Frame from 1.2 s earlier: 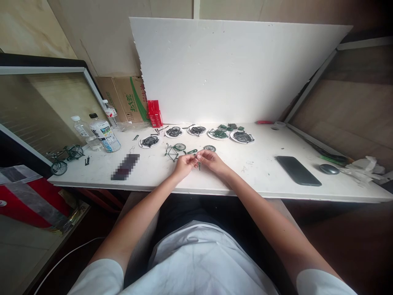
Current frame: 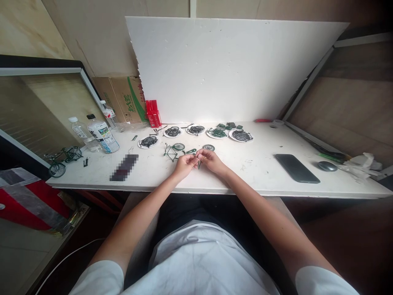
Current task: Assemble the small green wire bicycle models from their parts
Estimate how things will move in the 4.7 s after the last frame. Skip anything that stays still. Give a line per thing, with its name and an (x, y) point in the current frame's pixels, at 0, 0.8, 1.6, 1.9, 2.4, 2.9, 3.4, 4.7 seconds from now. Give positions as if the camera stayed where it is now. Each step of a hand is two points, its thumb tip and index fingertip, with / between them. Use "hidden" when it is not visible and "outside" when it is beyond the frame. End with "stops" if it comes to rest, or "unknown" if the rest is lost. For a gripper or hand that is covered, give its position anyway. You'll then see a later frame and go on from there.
right hand: (197, 155)/(196, 158) (196, 154)/(197, 157) (197, 154)/(196, 157) (197, 154)/(197, 158) (197, 155)/(196, 156) (198, 155)/(197, 158) (197, 154)/(197, 156) (209, 154)/(209, 153)

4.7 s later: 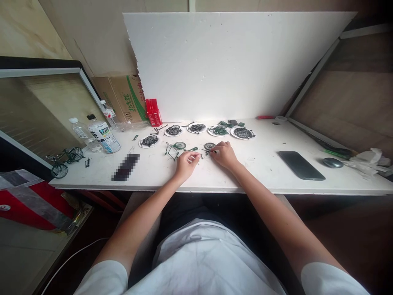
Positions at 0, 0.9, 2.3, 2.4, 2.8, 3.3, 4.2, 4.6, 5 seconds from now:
right hand: (211, 152)/(210, 151) (207, 147)/(206, 147) stops

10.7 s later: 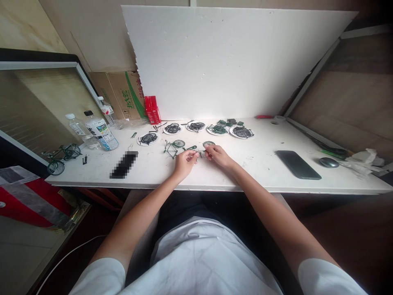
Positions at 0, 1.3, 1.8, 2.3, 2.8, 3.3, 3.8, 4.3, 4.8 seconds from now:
thin miniature screwdriver: (208, 151) (207, 151) (207, 151) (207, 149) (213, 143) hidden hidden hidden hidden
right hand: (204, 145)/(207, 156) (203, 146)/(207, 158) (203, 149)/(207, 158) (204, 145)/(207, 151) (207, 147)/(214, 148) (204, 154)/(202, 154) stops

